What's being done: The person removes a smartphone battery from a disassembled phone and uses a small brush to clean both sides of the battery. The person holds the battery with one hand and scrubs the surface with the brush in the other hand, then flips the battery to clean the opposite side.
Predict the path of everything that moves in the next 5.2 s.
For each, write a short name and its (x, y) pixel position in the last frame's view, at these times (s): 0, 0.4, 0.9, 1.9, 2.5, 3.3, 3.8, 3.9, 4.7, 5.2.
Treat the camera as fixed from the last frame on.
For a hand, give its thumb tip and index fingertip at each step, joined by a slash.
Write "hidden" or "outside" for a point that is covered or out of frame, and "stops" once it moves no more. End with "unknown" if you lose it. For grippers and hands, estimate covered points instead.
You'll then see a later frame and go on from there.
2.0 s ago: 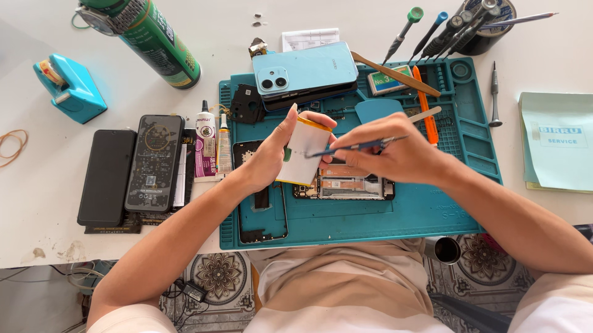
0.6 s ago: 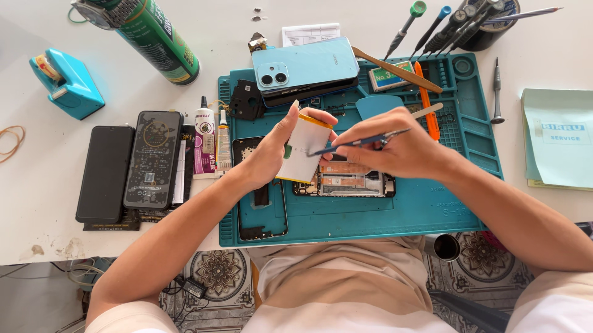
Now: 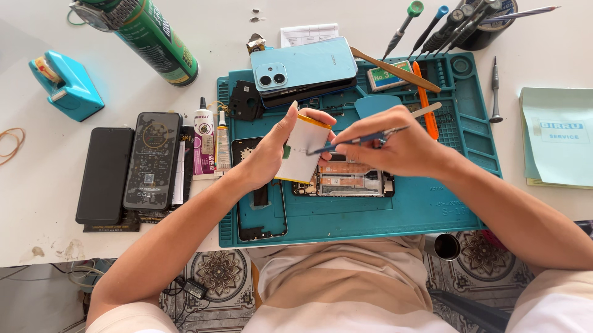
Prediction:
white phone battery with yellow edges: (303, 149) (303, 149) (303, 149) (303, 148) (302, 148) (302, 143) (301, 129) (295, 122) (315, 124) (325, 133)
slim blue-handled brush tool: (358, 141) (358, 139) (356, 141) (353, 146) (358, 139) (360, 144) (394, 130) (402, 123) (398, 140) (385, 147)
left hand: (290, 106)/(332, 124) (290, 104)/(331, 124) (291, 105)/(332, 125) (291, 106)/(331, 124) (291, 104)/(333, 125) (284, 101)/(330, 111) (307, 129)/(308, 89) (304, 124)/(304, 88) (280, 96)/(320, 94) (283, 106)/(333, 87)
right hand: (343, 154)/(334, 145) (341, 152)/(333, 145) (341, 157)/(333, 147) (340, 159)/(330, 149) (340, 156)/(332, 146) (343, 155)/(334, 144) (369, 127)/(361, 122) (377, 121)/(369, 115) (362, 134)/(352, 126) (350, 145)/(336, 130)

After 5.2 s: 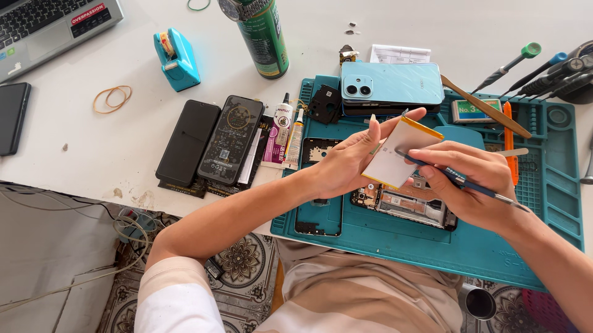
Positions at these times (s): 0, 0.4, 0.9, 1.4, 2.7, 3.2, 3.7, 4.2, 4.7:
white phone battery with yellow edges: (401, 153) (399, 152) (394, 155) (398, 152) (396, 158) (393, 163) (393, 163) (395, 166) (391, 158)
slim blue-handled brush tool: (462, 181) (458, 184) (450, 182) (447, 186) (443, 180) (434, 182) (430, 184) (436, 190) (444, 189)
left hand: (370, 118)/(419, 111) (370, 120)/(416, 118) (378, 121)/(419, 131) (376, 162)/(418, 119) (380, 146)/(415, 122) (384, 145)/(420, 132) (386, 148)/(419, 133) (387, 153)/(420, 136) (385, 146)/(416, 119)
right hand: (423, 171)/(414, 153) (417, 174)/(409, 155) (413, 171)/(406, 151) (405, 178)/(396, 167) (408, 178)/(400, 168) (397, 180)/(393, 171) (396, 184)/(392, 180) (396, 188)/(394, 181) (398, 184)/(397, 174)

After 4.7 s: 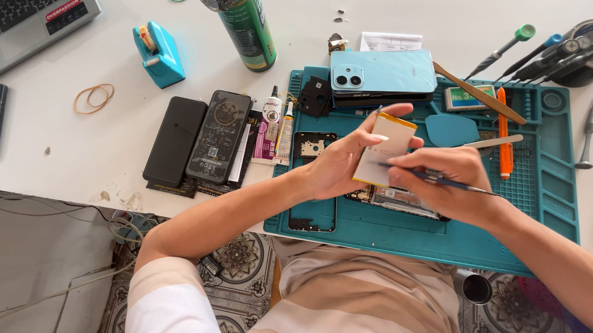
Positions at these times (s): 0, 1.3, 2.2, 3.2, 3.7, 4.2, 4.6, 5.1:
white phone battery with yellow edges: (385, 150) (395, 155) stops
slim blue-handled brush tool: (438, 179) (446, 189) (441, 190) (438, 191) (439, 190) (434, 192) (447, 185) (455, 188)
left hand: (377, 137)/(408, 108) (384, 104)/(423, 130) (382, 107)/(425, 132) (366, 99)/(427, 130) (364, 97)/(426, 130) (362, 96)/(430, 130) (358, 95)/(427, 128) (354, 98)/(432, 127)
right hand: (392, 176)/(390, 166) (398, 181)/(398, 169) (396, 183)/(395, 172) (397, 182)/(395, 170) (398, 181)/(394, 169) (398, 187)/(393, 176) (401, 178)/(396, 166) (406, 184)/(398, 172)

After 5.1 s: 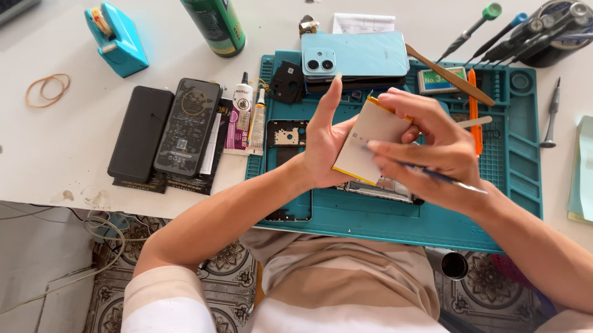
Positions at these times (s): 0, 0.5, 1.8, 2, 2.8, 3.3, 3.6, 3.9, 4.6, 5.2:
white phone battery with yellow edges: (372, 142) (372, 140) (368, 148) stops
slim blue-handled brush tool: (427, 171) (426, 172) (444, 150) (444, 146) (448, 153) (447, 154) (442, 153) (443, 152) (432, 156) (431, 152)
left hand: (328, 83)/(406, 110) (329, 80)/(408, 112) (340, 93)/(401, 134) (342, 95)/(403, 134) (343, 97)/(402, 140) (345, 100)/(399, 146) (347, 98)/(403, 142) (345, 98)/(403, 139) (346, 98)/(401, 142) (337, 95)/(404, 128)
right hand: (381, 169)/(372, 157) (381, 170)/(370, 157) (395, 144)/(390, 132) (397, 141)/(391, 131) (395, 142)/(393, 132) (395, 146)/(392, 136) (393, 145)/(390, 137) (393, 148)/(391, 139) (390, 155)/(388, 144) (389, 152)/(385, 139)

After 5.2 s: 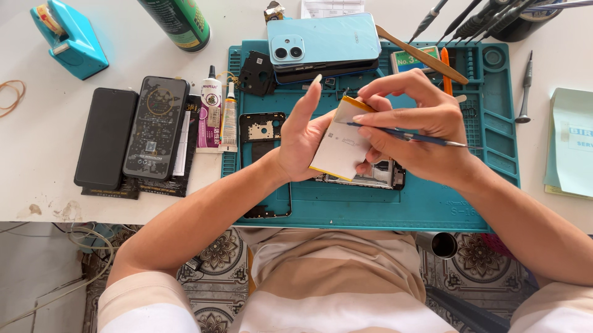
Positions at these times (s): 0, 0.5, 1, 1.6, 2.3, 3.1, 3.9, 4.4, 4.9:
white phone battery with yellow edges: (345, 139) (346, 137) (346, 135) (351, 137) (348, 132) (336, 111) (330, 104) (332, 108) (333, 112)
slim blue-handled brush tool: (406, 135) (416, 148) (410, 147) (427, 153) (383, 182) (413, 133) (423, 133) (417, 140) (418, 134)
left hand: (308, 83)/(379, 112) (304, 76)/(378, 112) (304, 76)/(378, 109) (318, 77)/(386, 112) (326, 81)/(376, 100) (299, 56)/(368, 68) (297, 60)/(363, 76) (307, 66)/(366, 81) (300, 69)/(368, 82)
right hand: (365, 138)/(358, 125) (363, 142)/(357, 126) (363, 146)/(359, 126) (381, 121)/(365, 98) (355, 152)/(331, 151) (385, 118)/(378, 104) (386, 119)/(384, 127) (381, 128)/(387, 138) (379, 123)/(386, 134)

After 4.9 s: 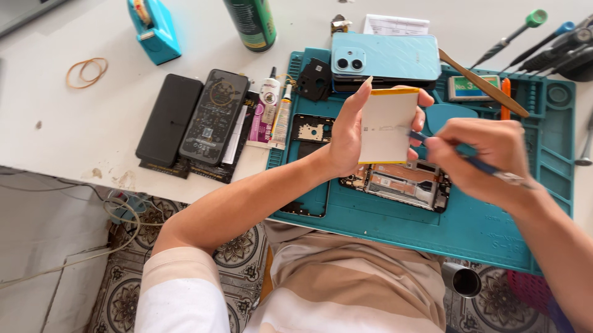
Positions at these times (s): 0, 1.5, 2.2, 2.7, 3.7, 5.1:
white phone battery with yellow edges: (387, 126) (392, 128) (394, 132) (398, 141) (400, 144) (395, 146)
slim blue-handled brush tool: (471, 160) (482, 172) (466, 174) (462, 169) (496, 156) (506, 153)
left hand: (363, 81)/(427, 102) (389, 126)/(429, 99) (386, 101)/(435, 111) (395, 100)/(446, 123) (401, 103)/(440, 128) (394, 111)/(435, 121)
right hand: (431, 144)/(436, 155) (441, 154)/(454, 165) (429, 155)/(443, 168) (421, 151)/(437, 174) (442, 128)/(447, 150) (447, 128)/(463, 156)

